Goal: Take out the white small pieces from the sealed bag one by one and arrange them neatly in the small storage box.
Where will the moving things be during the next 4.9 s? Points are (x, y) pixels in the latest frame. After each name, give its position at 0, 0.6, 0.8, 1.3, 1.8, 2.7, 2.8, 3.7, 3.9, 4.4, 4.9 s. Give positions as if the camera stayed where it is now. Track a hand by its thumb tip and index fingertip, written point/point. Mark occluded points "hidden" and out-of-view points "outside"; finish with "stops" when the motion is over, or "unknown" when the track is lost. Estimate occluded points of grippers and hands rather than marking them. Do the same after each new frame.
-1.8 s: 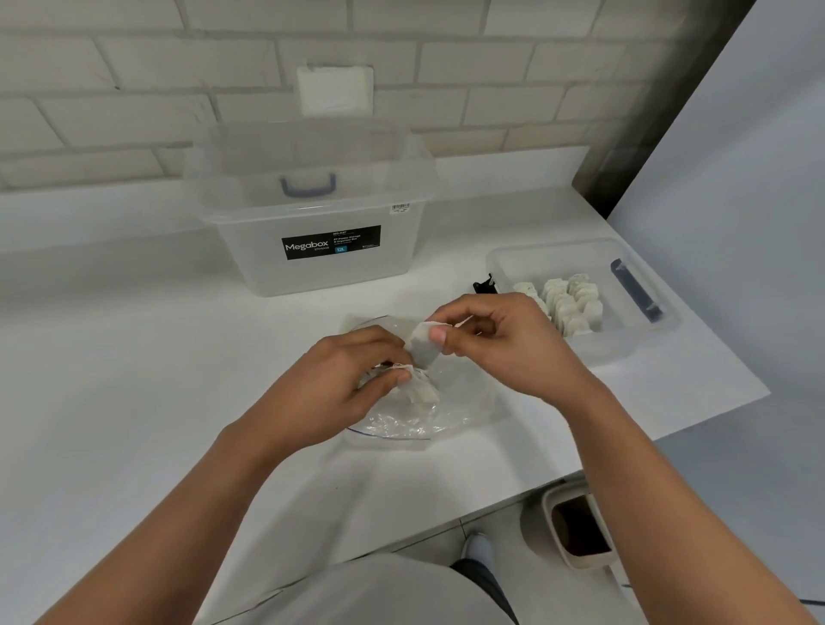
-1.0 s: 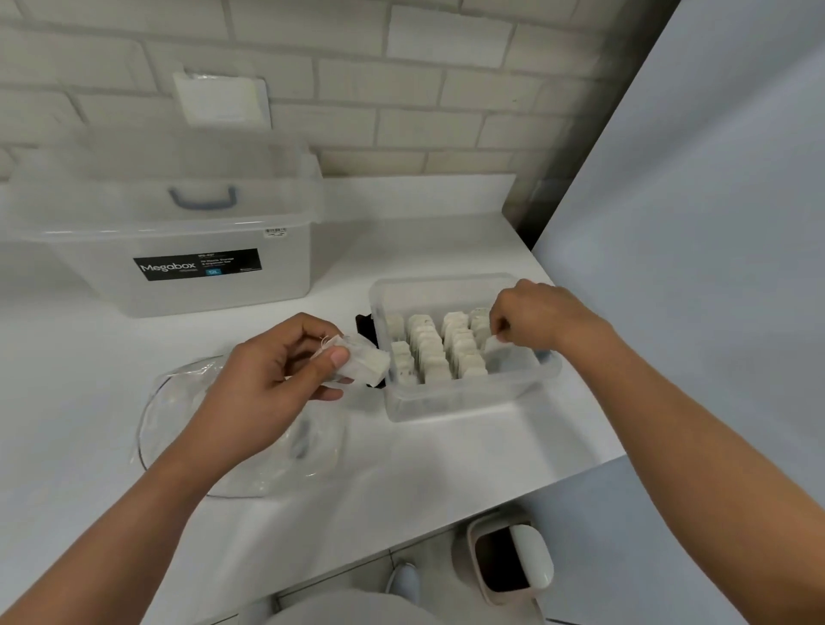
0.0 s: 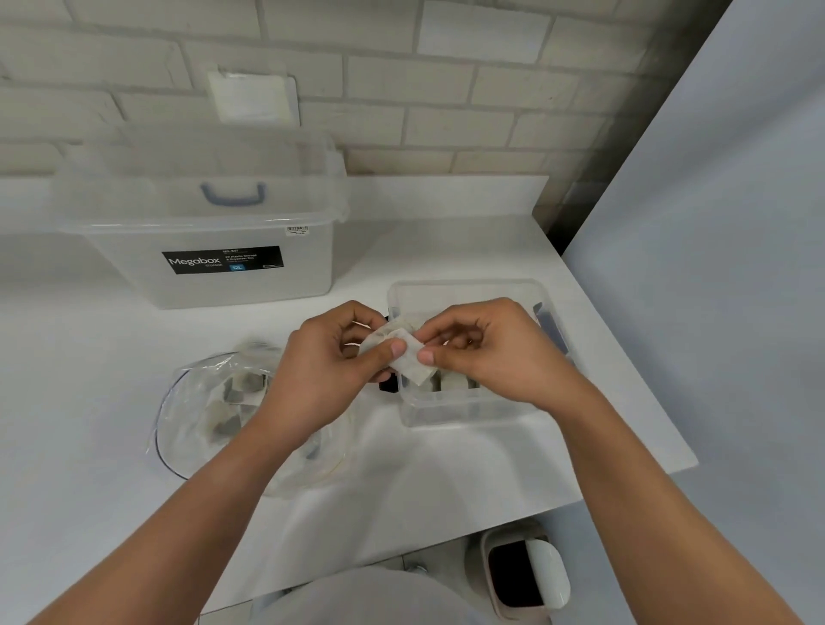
small white sachet: (411, 358) (406, 318) (408, 330) (505, 299) (517, 364) (516, 366) (517, 373) hidden hidden hidden hidden
small white sachet: (384, 343) (375, 322) (377, 329) (396, 323) (414, 342) (422, 344) (419, 343) (456, 338) (471, 334) (528, 365) (515, 371)
left hand: (399, 342)/(389, 335) (393, 333)/(385, 314) (392, 345)/(384, 324) (396, 341)/(400, 327) (408, 350)/(405, 333) (414, 343)/(415, 330) (412, 339)/(417, 326) (451, 357)/(458, 339) (453, 361)/(454, 334) (439, 395)/(442, 393) (438, 390)/(440, 392)
right hand: (421, 356)/(417, 340) (415, 331)/(420, 323) (423, 321)/(428, 294) (517, 280)/(503, 271) (536, 342)/(529, 353) (548, 351)/(535, 355) (541, 349)/(537, 352) (475, 329)/(467, 314) (491, 319)/(483, 312) (537, 350)/(529, 354) (542, 364)/(541, 367)

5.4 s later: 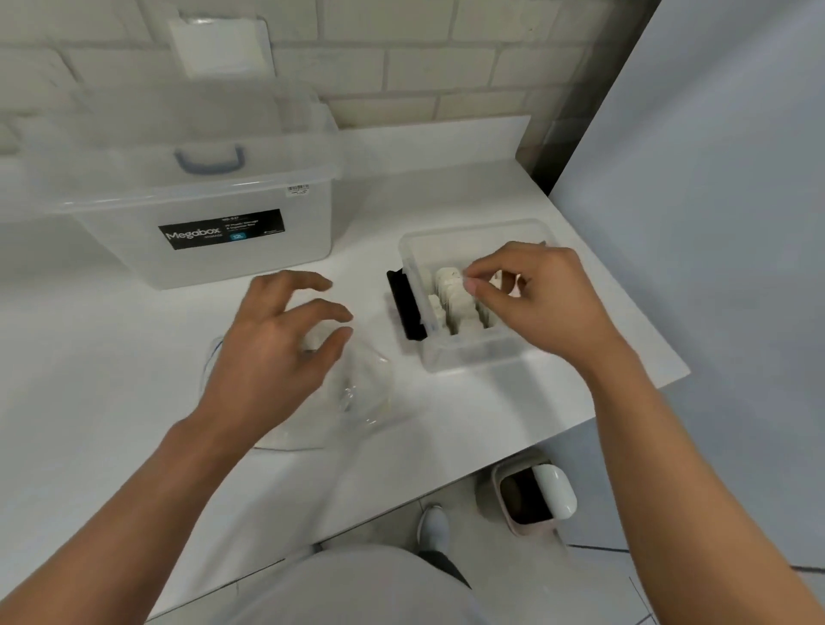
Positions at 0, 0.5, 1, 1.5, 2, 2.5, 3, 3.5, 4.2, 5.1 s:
clear plastic zip bag: (322, 393) (284, 394) (304, 394) (307, 391) (306, 393) (326, 395) stops
small white sachet: hidden hidden hidden hidden (292, 371) (281, 358) (286, 362) (319, 322) (307, 326) (443, 247)
small white sachet: hidden hidden hidden hidden hidden hidden (259, 346) (228, 317) (276, 353) (340, 313)
small white sachet: hidden hidden hidden hidden hidden hidden hidden (259, 327) (310, 374) (369, 322)
left hand: (338, 330)/(340, 319) (244, 418)/(256, 356) (237, 425)/(264, 343) (249, 430)/(274, 351) (274, 401)/(276, 339) (279, 371)/(279, 359) (261, 352)/(265, 348) (227, 327)/(226, 333) (273, 364)/(284, 352) (344, 321)/(347, 331)
right hand: (473, 283)/(467, 276) (315, 400)/(315, 396) (341, 387)/(331, 370) (324, 377)/(323, 367) (314, 369)/(306, 370) (289, 365)/(285, 340) (302, 355)/(304, 339) (339, 324)/(330, 310) (313, 364)/(317, 336) (463, 231)/(454, 230)

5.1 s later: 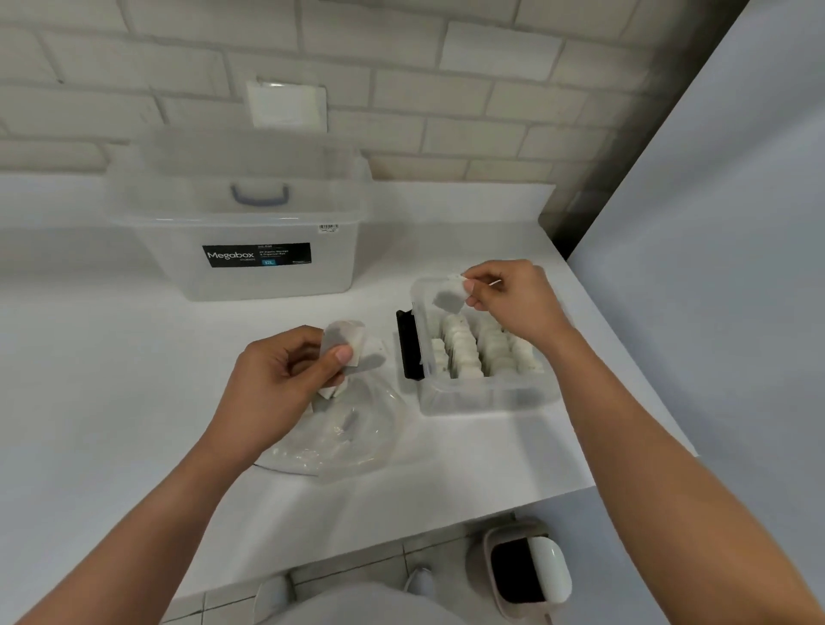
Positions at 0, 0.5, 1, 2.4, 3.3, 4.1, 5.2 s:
small white sachet: (450, 295) (435, 324) hidden hidden hidden hidden hidden
small white sachet: (342, 343) (359, 346) (394, 335) (436, 325) hidden hidden hidden
small white sachet: (367, 354) (387, 357) (416, 349) (406, 329) (430, 324) (437, 328) hidden
left hand: (344, 350)/(346, 360) (364, 353)/(365, 358) (395, 345)/(394, 348) (396, 340)/(395, 329) (424, 342)/(422, 332) (438, 385)/(442, 380) (261, 417)/(260, 390)
right hand: (470, 283)/(463, 281) (442, 309)/(442, 312) (440, 281)/(436, 282) (444, 313)/(440, 313) (449, 317)/(443, 310) (444, 317)/(442, 317) (291, 415)/(276, 409)

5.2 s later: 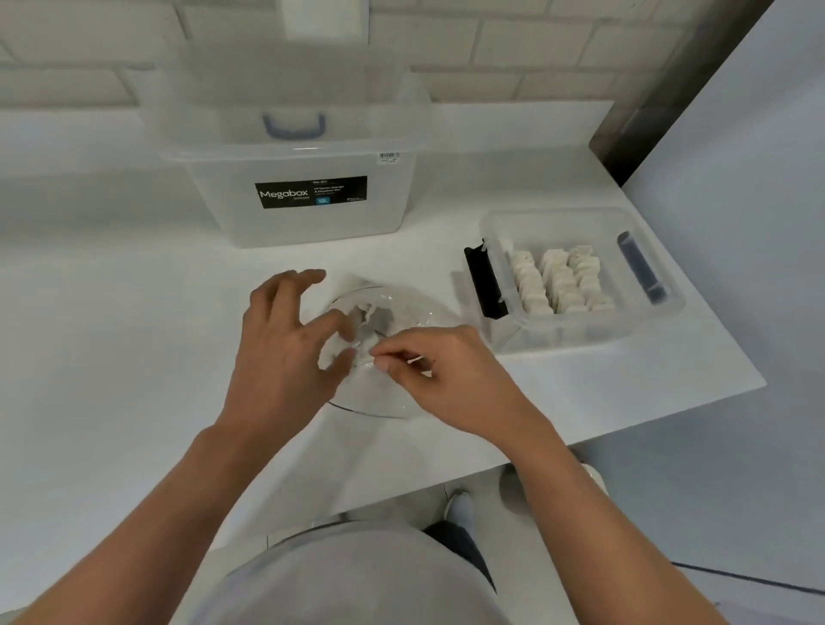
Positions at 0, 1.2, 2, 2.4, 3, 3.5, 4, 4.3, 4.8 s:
small white sachet: hidden hidden (371, 317) (366, 311) (371, 310) (515, 257) (527, 276) (508, 285) hidden
small white sachet: hidden hidden (368, 300) (358, 301) (358, 304) (388, 296) (444, 291) (466, 283) (506, 285)
left hand: (346, 361)/(344, 334) (331, 365)/(352, 298) (366, 344)/(359, 292) (358, 322)/(356, 314) (361, 320)/(355, 313) (399, 298)/(382, 313) (446, 309)/(438, 293) (469, 303)/(459, 288) (506, 303)/(494, 287)
right hand: (385, 357)/(369, 352) (390, 325)/(395, 324) (379, 331)/(387, 321) (362, 326)/(376, 308) (394, 306)/(390, 294) (551, 250)/(547, 246) (538, 257)/(532, 258) (514, 272)/(507, 273) (540, 240)/(532, 239)

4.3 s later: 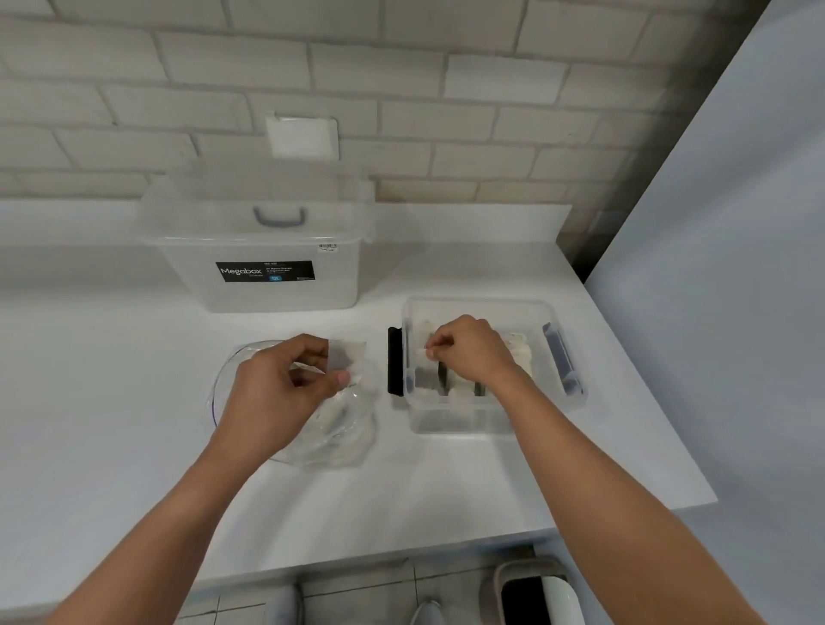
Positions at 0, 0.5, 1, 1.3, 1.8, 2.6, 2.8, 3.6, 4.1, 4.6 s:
clear plastic zip bag: (316, 412) (316, 412) (316, 412) (316, 412) (316, 412) (316, 412) (316, 412) (294, 403) (308, 403) (315, 404)
small white sachet: (346, 360) (383, 365) (412, 332) (418, 352) (431, 347) (424, 369) (424, 379) hidden hidden hidden
left hand: (346, 378)/(337, 364) (382, 381)/(371, 365) (411, 368)/(404, 357) (405, 346)/(407, 342) (416, 366)/(415, 358) (426, 402)/(421, 392) (426, 403)/(424, 381) (227, 418)/(252, 362) (236, 422)/(259, 359) (242, 422)/(257, 356)
right hand: (433, 353)/(427, 354) (426, 326)/(420, 325) (442, 329)/(443, 324) (428, 365)/(434, 354) (439, 356)/(443, 328) (429, 374)/(434, 373) (429, 375)/(439, 372) (313, 423)/(311, 407) (265, 388)/(270, 394) (260, 406)/(270, 385)

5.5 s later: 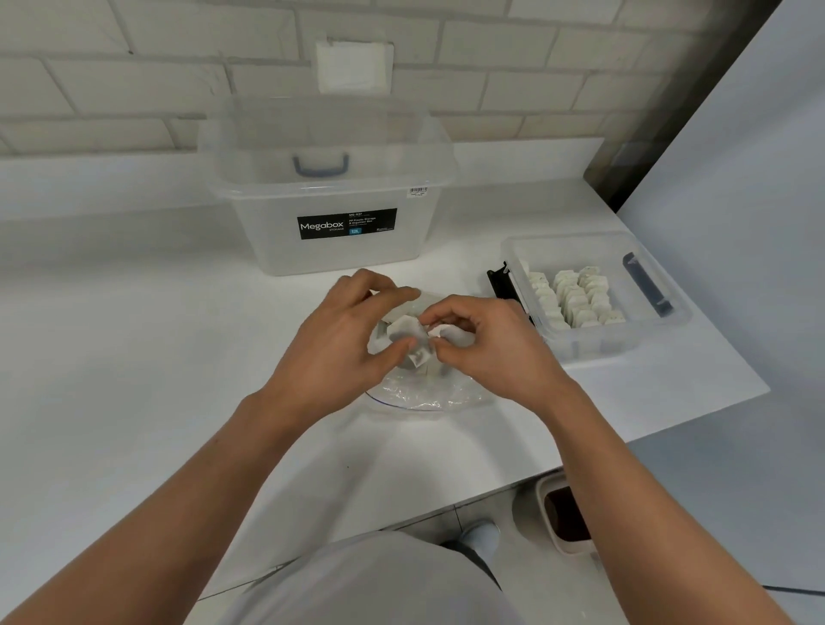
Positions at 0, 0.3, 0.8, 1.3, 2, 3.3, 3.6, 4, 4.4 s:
small white sachet: (447, 338) (455, 321) (476, 298) (488, 297) (609, 261) hidden hidden hidden hidden
small white sachet: (407, 335) (403, 336) (397, 298) (415, 296) (510, 279) (571, 284) (574, 271) (539, 312) hidden
left hand: (411, 339)/(415, 292) (407, 337)/(416, 323) (400, 318)/(410, 301) (420, 318)/(427, 303) (501, 276)/(499, 268) (567, 301)/(561, 275) (580, 315)/(553, 285) (571, 335)/(547, 304) (543, 314)/(525, 286)
right hand: (435, 343)/(420, 325) (436, 331)/(431, 312) (463, 274)/(462, 255) (494, 274)/(478, 257) (617, 247)/(621, 244) (585, 274)/(573, 262) (588, 257)/(581, 252) (547, 326)/(544, 319) (556, 302)/(555, 296)

